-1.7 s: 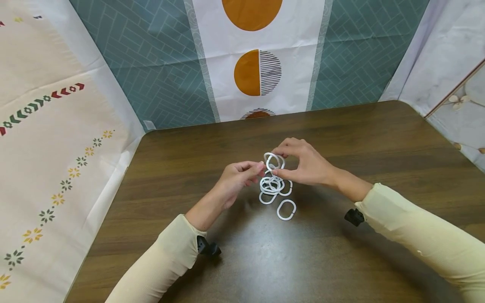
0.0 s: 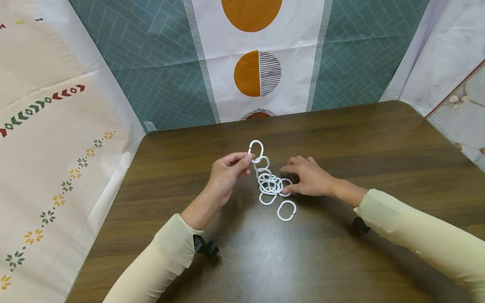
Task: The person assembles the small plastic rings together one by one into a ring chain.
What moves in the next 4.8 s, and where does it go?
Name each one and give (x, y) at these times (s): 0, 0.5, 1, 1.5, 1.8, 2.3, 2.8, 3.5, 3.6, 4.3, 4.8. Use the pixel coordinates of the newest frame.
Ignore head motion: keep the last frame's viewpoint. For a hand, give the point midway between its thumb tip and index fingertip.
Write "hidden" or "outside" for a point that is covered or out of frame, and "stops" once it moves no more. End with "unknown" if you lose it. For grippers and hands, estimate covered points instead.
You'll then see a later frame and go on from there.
white plastic ring chain: (265, 177) (265, 177) (266, 178) (268, 179) (269, 182) (269, 183) (270, 187) (270, 187) (269, 186) (267, 182) (266, 182)
white plastic ring: (285, 187) (285, 187) (287, 172) (279, 149) (263, 152) (258, 161) (262, 158) (258, 158) (256, 155) (251, 150) (252, 151)
left hand: (250, 158) (250, 157) (251, 159) (258, 164) (261, 170) (256, 169) (252, 163) (252, 162) (250, 160) (245, 156) (246, 157)
right hand: (279, 182) (280, 188) (282, 173) (275, 150) (261, 153) (256, 161) (258, 158) (258, 159) (262, 157) (282, 195) (281, 214)

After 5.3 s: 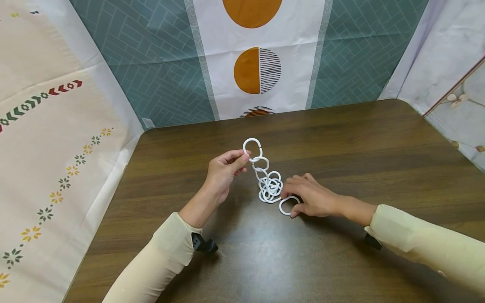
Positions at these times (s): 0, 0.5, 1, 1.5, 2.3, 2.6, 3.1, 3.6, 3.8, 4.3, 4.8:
white plastic ring chain: (267, 180) (267, 180) (269, 181) (270, 181) (270, 183) (270, 184) (267, 183) (266, 182) (268, 179) (268, 170) (264, 166)
white plastic ring: (253, 150) (254, 150) (258, 153) (261, 158) (264, 164) (264, 164) (253, 163) (251, 164) (250, 163) (247, 160) (237, 151)
white plastic ring: (289, 205) (288, 192) (287, 158) (271, 152) (260, 152) (260, 148) (255, 150) (252, 150) (252, 150) (245, 147) (235, 139)
left hand: (247, 156) (249, 156) (253, 159) (255, 163) (260, 162) (257, 159) (244, 150) (241, 151) (240, 150) (234, 147) (223, 140)
right hand: (286, 211) (286, 194) (286, 157) (271, 151) (261, 150) (261, 146) (275, 171) (283, 187) (290, 188) (295, 184) (302, 177)

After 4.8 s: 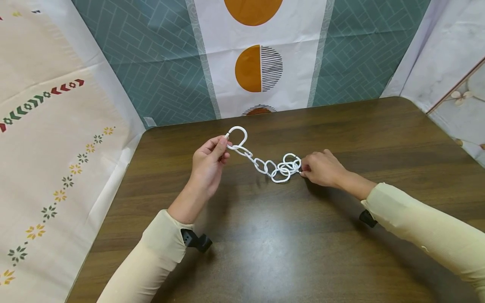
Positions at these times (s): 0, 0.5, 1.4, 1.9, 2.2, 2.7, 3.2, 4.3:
white plastic ring chain: (265, 165) (260, 161) (237, 174) (238, 175) (239, 175) (249, 175) (256, 175) (254, 177)
white plastic ring: (239, 150) (230, 143) (223, 146) (227, 149) (229, 151) (245, 158) hidden hidden
white plastic ring: (236, 137) (225, 129) (221, 131) (226, 133) (228, 134) (247, 144) (263, 150) (251, 163)
white plastic ring: (293, 169) (296, 170) (292, 171) (291, 171) (292, 163) (285, 146) (266, 140) (247, 148)
left hand: (225, 138) (212, 130) (210, 132) (213, 133) (216, 136) (236, 145) (253, 151) (243, 156)
right hand: (303, 176) (304, 175) (290, 173) (290, 173) (296, 167) (288, 146) (269, 140) (278, 143)

